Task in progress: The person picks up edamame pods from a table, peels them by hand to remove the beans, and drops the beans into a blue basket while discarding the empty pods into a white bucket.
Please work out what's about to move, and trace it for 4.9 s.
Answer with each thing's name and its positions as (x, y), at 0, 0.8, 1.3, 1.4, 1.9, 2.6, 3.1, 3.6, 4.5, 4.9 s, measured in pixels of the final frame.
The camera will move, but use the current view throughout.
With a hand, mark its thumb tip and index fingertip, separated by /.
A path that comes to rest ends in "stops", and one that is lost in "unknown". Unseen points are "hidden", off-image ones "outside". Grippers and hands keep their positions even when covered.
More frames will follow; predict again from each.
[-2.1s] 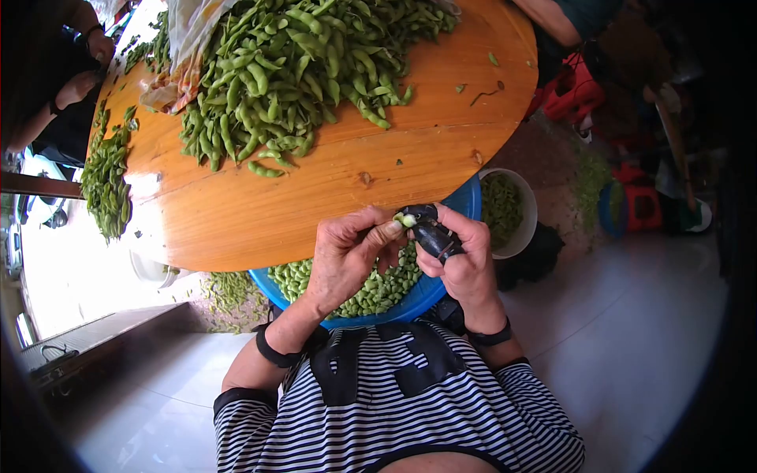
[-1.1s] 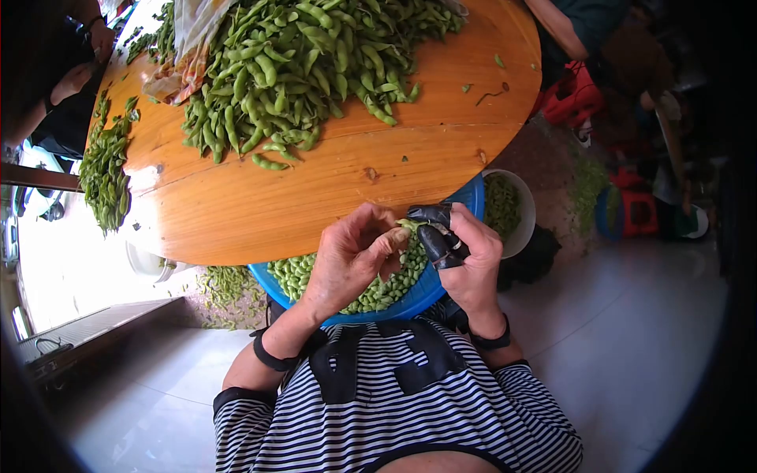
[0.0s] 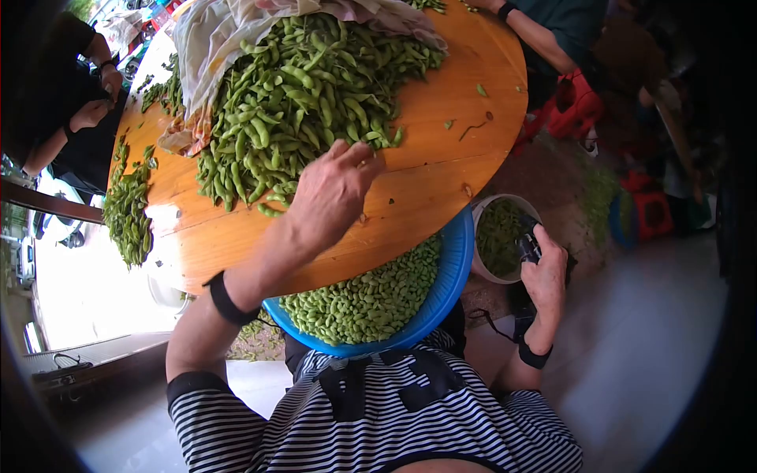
green edamame pod: (369, 156) (400, 245) (398, 264) (397, 260) (395, 250) (397, 251) (407, 254) (407, 260) (419, 256) hidden
left hand: (359, 185)/(374, 175) (392, 254)/(392, 254) (384, 267)/(385, 264) (387, 268)/(385, 263) (381, 258)/(388, 239) (386, 256)/(396, 264) (397, 262)/(396, 264) (400, 271)/(391, 277) (404, 287)/(410, 281) (339, 177)/(348, 161)
right hand: (528, 255)/(528, 228) (427, 274)/(418, 251) (427, 267)/(405, 265) (422, 268)/(402, 261) (409, 273)/(410, 255) (424, 268)/(414, 259) (422, 267)/(412, 243) (420, 267)/(414, 245) (440, 271)/(421, 244) (522, 247)/(522, 225)

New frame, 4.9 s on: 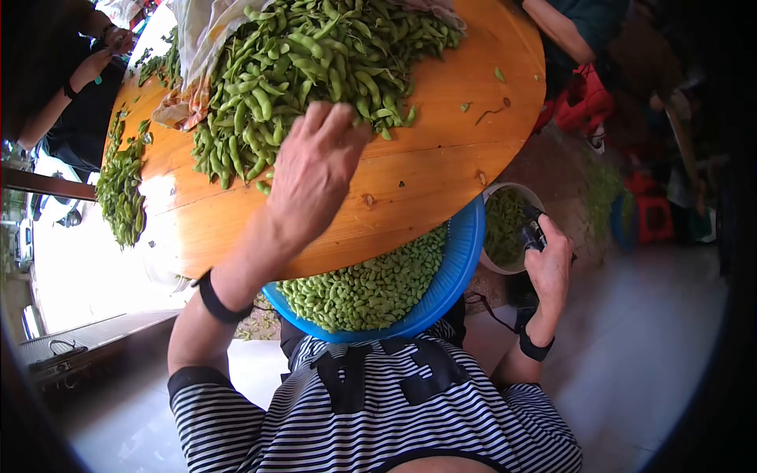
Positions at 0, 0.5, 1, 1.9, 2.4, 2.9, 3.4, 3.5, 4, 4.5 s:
green edamame pod: (358, 123) (391, 174) (410, 229) (405, 248) (402, 246) (495, 239) hidden hidden hidden hidden
green edamame pod: hidden hidden (348, 149) (348, 149) (348, 149) (348, 149) (355, 139) (389, 158) (411, 232) (410, 263)
left hand: (348, 156)/(358, 138) (374, 179)/(377, 168) (397, 237)/(394, 236) (396, 250)/(399, 272) (389, 247)/(406, 250) (390, 291)/(417, 270) (344, 149)/(352, 136) (363, 170)/(377, 158) (405, 249)/(399, 247) (393, 263)/(394, 243)
right hand: (532, 241)/(534, 218) (463, 243)/(452, 209) (440, 258)/(412, 245) (428, 279)/(422, 254) (423, 268)/(424, 245) (513, 257)/(509, 237) (509, 241)/(505, 214) (486, 248)/(475, 214) (436, 260)/(417, 260) (442, 272)/(419, 270)

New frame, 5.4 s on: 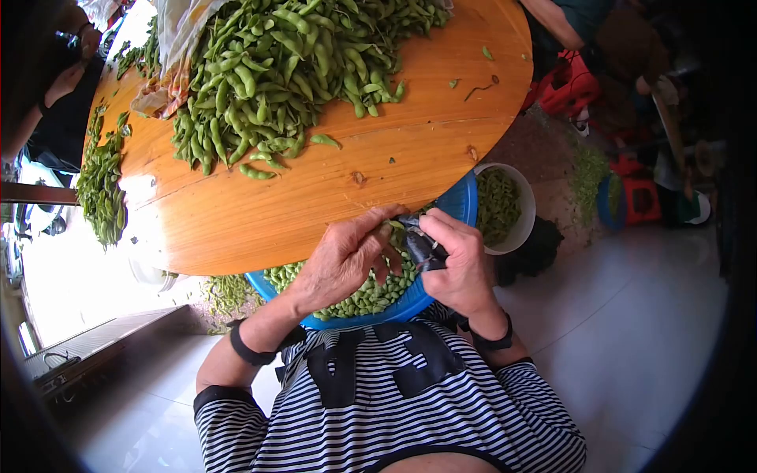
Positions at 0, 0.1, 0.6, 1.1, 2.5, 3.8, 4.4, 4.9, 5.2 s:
green edamame pod: (396, 225) (393, 221) (395, 222) (449, 221) hidden hidden hidden hidden hidden
green edamame pod: hidden hidden hidden hidden (416, 212) (406, 220) (414, 227) (419, 224) (522, 192)
left hand: (390, 242)/(408, 221) (389, 235)/(410, 212) (385, 222)/(400, 207) (408, 242)/(422, 236) (405, 218)/(407, 220) (399, 231)/(413, 221) (400, 227)/(410, 229) (399, 235)/(408, 220) (407, 251)/(418, 245)
right hand: (421, 259)/(416, 238) (412, 258)/(410, 232) (416, 260)/(418, 224) (466, 240)/(460, 233) (436, 246)/(438, 231) (428, 257)/(425, 211) (445, 239)/(420, 221) (451, 238)/(424, 208) (547, 223)/(539, 195)

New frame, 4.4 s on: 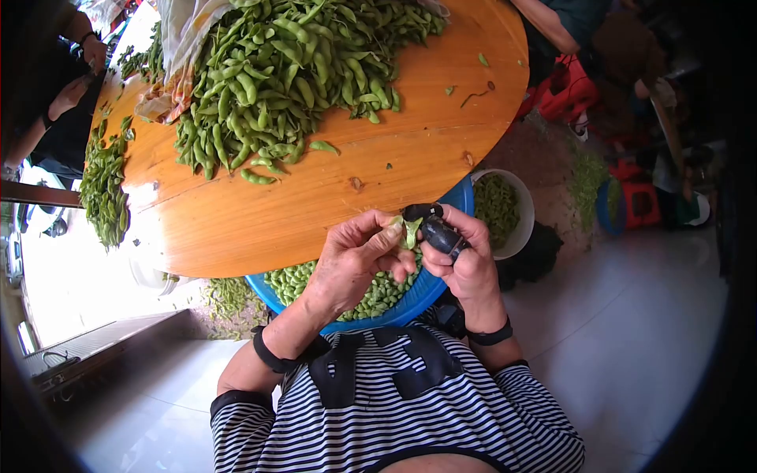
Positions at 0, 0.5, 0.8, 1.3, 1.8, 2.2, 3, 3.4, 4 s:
green edamame pod: (410, 231) (414, 228) (518, 196) hidden hidden hidden hidden hidden hidden
green edamame pod: hidden hidden hidden (395, 100) (426, 152) (418, 206) (417, 237) (401, 225) (389, 221)
left hand: (396, 230)/(406, 233) (395, 238)/(404, 223) (403, 254)/(414, 249) (384, 96)/(366, 94) (402, 169)/(406, 157) (402, 222)/(409, 214) (405, 244)/(411, 236) (403, 237)/(399, 243) (394, 233)/(401, 234)
right hand: (440, 243)/(416, 225) (446, 242)/(419, 212) (543, 227)/(535, 199) (521, 219)/(514, 192) (487, 222)/(470, 174) (457, 225)/(436, 205) (451, 243)/(433, 244) (427, 253)/(426, 234) (412, 266)/(415, 234)

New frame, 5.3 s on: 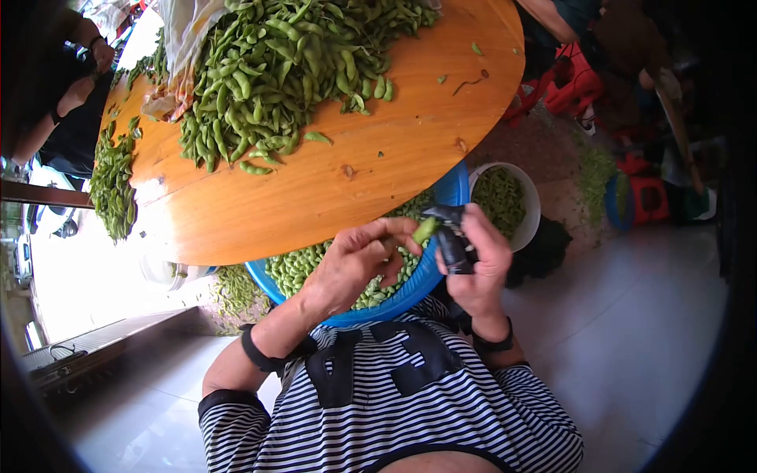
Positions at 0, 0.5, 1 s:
green edamame pod: hidden (390, 82) (393, 152)
left hand: (388, 245)/(413, 221) (385, 91)/(379, 89) (372, 153)/(385, 143)
right hand: (448, 248)/(448, 229) (533, 222)/(529, 191) (502, 215)/(499, 193)

